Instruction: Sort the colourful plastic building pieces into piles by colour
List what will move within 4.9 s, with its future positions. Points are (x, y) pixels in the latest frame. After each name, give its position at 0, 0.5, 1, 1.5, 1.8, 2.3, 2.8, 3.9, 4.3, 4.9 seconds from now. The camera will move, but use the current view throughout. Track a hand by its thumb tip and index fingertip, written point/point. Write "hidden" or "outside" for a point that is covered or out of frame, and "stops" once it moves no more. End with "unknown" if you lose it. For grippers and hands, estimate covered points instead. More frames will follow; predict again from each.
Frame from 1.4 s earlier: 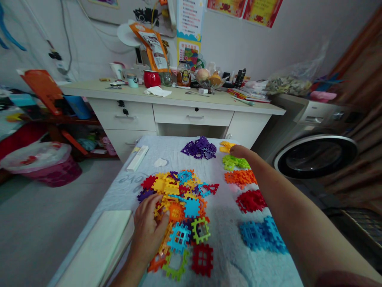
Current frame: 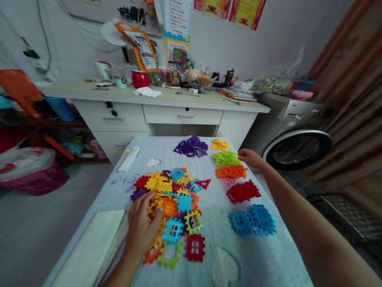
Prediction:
pile of blue tiles: (252, 221) (252, 221) (252, 221) (252, 221) (252, 221) (252, 221) (259, 224) (262, 235) stops
pile of orange tiles: (231, 171) (231, 171) (223, 174) (232, 174) stops
left hand: (159, 206)/(156, 195) (159, 206)/(156, 195) (159, 207)/(156, 195) (160, 206)/(156, 195) (160, 207)/(156, 195) (186, 237)/(185, 212) (258, 246)/(251, 212) (243, 209)/(242, 199) (238, 204)/(238, 186) (255, 210)/(243, 185)
right hand: (239, 158)/(237, 156) (228, 171)/(227, 170) (222, 174)/(223, 171) (244, 173)/(242, 173) (261, 205)/(258, 200) (264, 205)/(258, 202) (265, 213)/(262, 212) (259, 208)/(259, 208) (262, 199)/(263, 198) (250, 190)/(249, 182)

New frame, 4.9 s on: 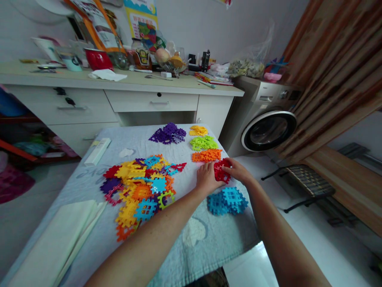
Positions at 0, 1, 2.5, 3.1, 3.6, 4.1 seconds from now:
left hand: (224, 184)/(215, 164) (206, 162)/(205, 154) (207, 165)/(202, 150) (189, 163)/(188, 148) (116, 173)/(112, 163) (95, 179)/(93, 172)
right hand: (222, 168)/(222, 161) (223, 152)/(221, 151) (219, 149)/(218, 149) (218, 146)/(216, 146) (212, 145)/(212, 143) (208, 139)/(204, 136)

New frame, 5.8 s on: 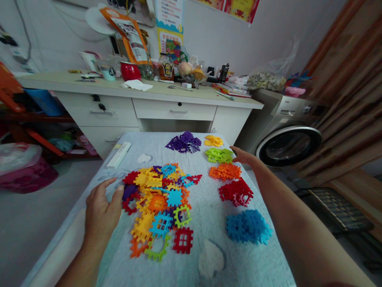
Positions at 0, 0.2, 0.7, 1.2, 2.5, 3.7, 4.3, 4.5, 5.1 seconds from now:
solid blue square tile: (175, 197) (175, 197) (175, 197) (175, 197) (175, 197) (175, 197) (174, 197) (174, 197) (216, 214)
flat blue tile: (160, 190) (160, 190) (160, 190) (160, 190) (162, 188) (230, 223) (226, 221) (226, 221) hidden
left hand: (121, 187)/(116, 179) (121, 187)/(116, 179) (121, 187)/(116, 179) (124, 187)/(121, 180) (142, 191)/(140, 182) (144, 191)/(141, 182) stops
right hand: (232, 162)/(228, 148) (234, 164)/(230, 150) (230, 162)/(228, 150) (231, 159)/(231, 148) (170, 192)/(164, 189) (231, 211)/(226, 207) (181, 205)/(179, 190) (178, 205)/(177, 190) (220, 207)/(215, 206)

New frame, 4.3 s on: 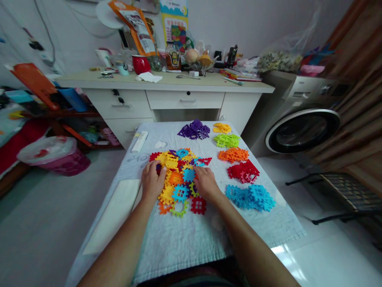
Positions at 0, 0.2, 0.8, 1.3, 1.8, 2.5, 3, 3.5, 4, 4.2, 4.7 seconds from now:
lime green square frame tile: (195, 190) (195, 190) (195, 190) (195, 190) (196, 189) (225, 142) (231, 136) hidden hidden hidden hidden
solid blue square tile: (189, 175) (188, 175) (225, 187) (230, 192) hidden hidden hidden hidden hidden hidden hidden
purple square tile: hidden hidden (191, 192) (191, 192) (191, 192) (191, 192) (191, 192) (191, 192) (200, 183) (200, 178) (195, 137)
right hand: (195, 179)/(192, 168) (193, 179)/(191, 168) (228, 180)/(224, 180) (232, 185)/(228, 182) (200, 194)/(194, 184) (226, 149)/(224, 141) (235, 139)/(233, 133) (222, 145)/(219, 142) (205, 183)/(201, 179) (205, 176)/(202, 172) (196, 138)/(199, 135)

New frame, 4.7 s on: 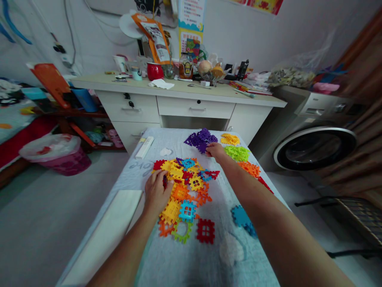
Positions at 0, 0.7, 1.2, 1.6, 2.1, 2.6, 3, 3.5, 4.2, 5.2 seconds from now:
small purple tile: (179, 161) (179, 161) (181, 160) (191, 153) (201, 146) (201, 145) hidden hidden hidden hidden
blue open frame tile: (188, 163) (188, 163) (188, 163) (188, 163) (188, 163) (188, 163) (200, 154) (198, 167) (195, 172) (259, 206)
right hand: (204, 149)/(208, 146) (202, 149)/(202, 145) (178, 166)/(181, 163) unknown

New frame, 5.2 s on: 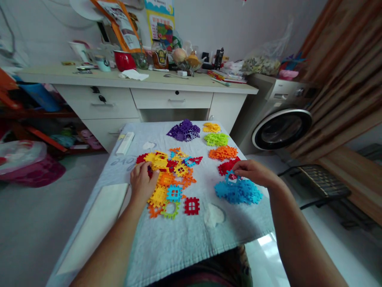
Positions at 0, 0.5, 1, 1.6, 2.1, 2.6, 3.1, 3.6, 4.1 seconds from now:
red window tile: (192, 206) (192, 206) (192, 206) (192, 204) (193, 191) (205, 179) (238, 160) (237, 163) hidden
blue open frame tile: (232, 177) (233, 186) hidden hidden hidden hidden hidden hidden hidden
right hand: (234, 173)/(232, 176) (233, 182)/(232, 185) (197, 189)/(194, 184) (192, 211)/(188, 198) (195, 198)/(190, 190) (210, 177)/(205, 180) (242, 159)/(242, 159) (243, 159)/(242, 158) (199, 164)/(195, 163)

